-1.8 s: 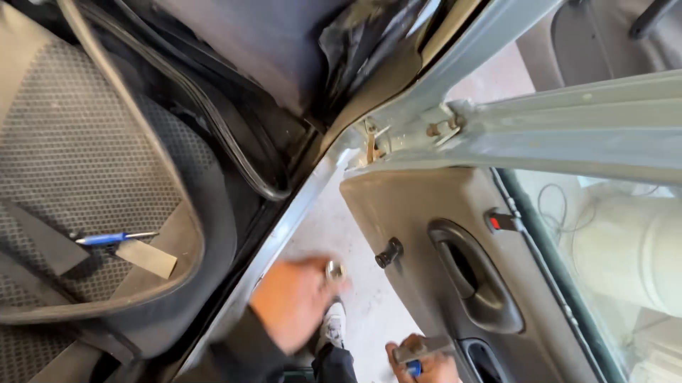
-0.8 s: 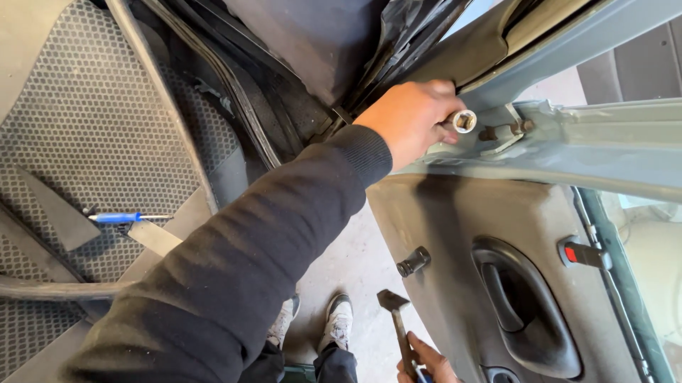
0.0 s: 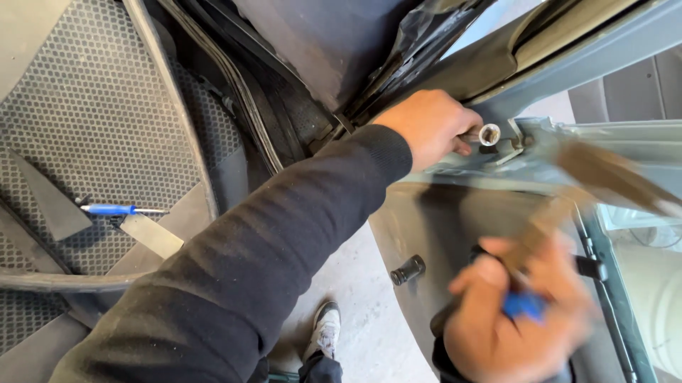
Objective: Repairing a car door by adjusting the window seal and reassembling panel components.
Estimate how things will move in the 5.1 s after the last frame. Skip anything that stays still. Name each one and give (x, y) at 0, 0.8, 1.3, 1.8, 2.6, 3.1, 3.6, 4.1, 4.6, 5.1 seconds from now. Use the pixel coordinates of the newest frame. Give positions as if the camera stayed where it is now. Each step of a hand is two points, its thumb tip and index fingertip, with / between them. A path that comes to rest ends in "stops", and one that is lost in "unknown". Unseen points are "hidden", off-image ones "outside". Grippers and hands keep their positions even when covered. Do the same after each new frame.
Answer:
wooden-handled hammer: (543, 221) (530, 211) (551, 206) (578, 234) (588, 269) (577, 260) (633, 299) (529, 180) (630, 263) (611, 259)
blue-handled Phillips screwdriver: (524, 302) (525, 293) (519, 284) (583, 331) (587, 354) (577, 344) (612, 368) (523, 255) (634, 344) (616, 339)
right hand: (482, 249)/(522, 225) (485, 256)/(540, 234) (503, 257)/(524, 245) (537, 278)/(615, 261) (528, 279)/(561, 263) (526, 291)/(613, 275) (547, 278)/(578, 272) (473, 232)/(510, 203) (557, 282)/(652, 277) (555, 279)/(654, 272)

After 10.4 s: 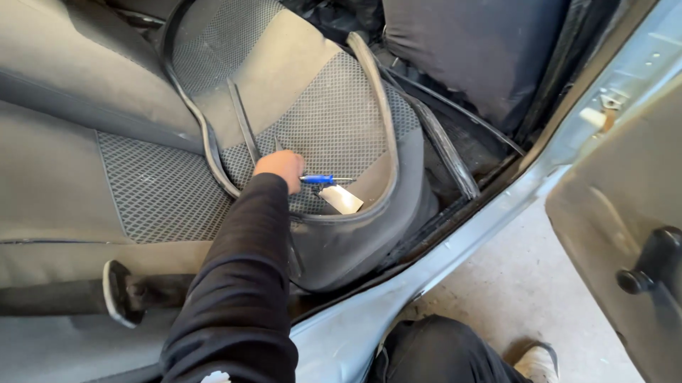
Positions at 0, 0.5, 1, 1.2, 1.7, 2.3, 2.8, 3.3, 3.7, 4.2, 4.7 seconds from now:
left hand: (294, 190)/(296, 179) (299, 168)/(307, 165) (446, 192)/(450, 188) outside outside outside outside outside outside outside outside

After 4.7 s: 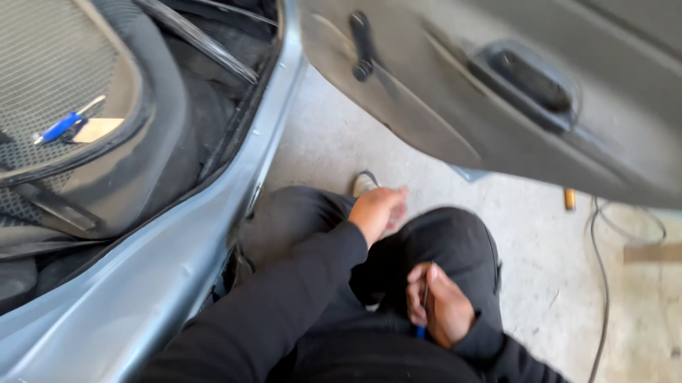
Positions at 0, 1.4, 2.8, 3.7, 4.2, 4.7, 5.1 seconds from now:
blue-handled Phillips screwdriver: (423, 314) (401, 194) (369, 147) stops
left hand: (413, 204)/(407, 213) (387, 117)/(389, 119) (361, 164)/(355, 154) (366, 156)/(364, 155) (367, 161)/(365, 162) (379, 153)/(378, 152) (372, 151)/(371, 157)
right hand: (435, 268)/(416, 278) (411, 155)/(401, 161) (385, 136)/(379, 137) (378, 142)/(373, 142) (377, 146)/(371, 146) (385, 142)/(376, 143) (383, 143)/(377, 146)

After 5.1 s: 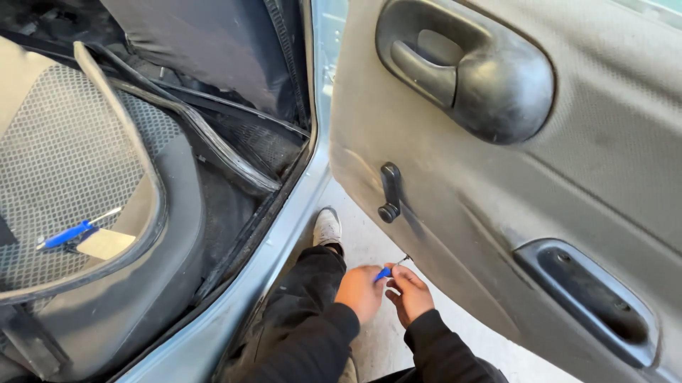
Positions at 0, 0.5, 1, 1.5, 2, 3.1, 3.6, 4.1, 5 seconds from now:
left hand: (382, 279)/(381, 284) (384, 283)/(384, 285) (382, 285)/(380, 284) (375, 282)/(373, 285) (377, 289)/(371, 284) (382, 284)/(377, 290) (380, 283)/(378, 291) (379, 284)/(373, 292) (395, 261)/(386, 280)
right hand: (396, 269)/(388, 270) (395, 269)/(389, 270) (394, 274)/(389, 271) (394, 269)/(388, 270) (392, 269)/(387, 272) (392, 273)/(386, 265) (394, 270)/(388, 271) (392, 267)/(387, 270) (434, 322)/(421, 319)

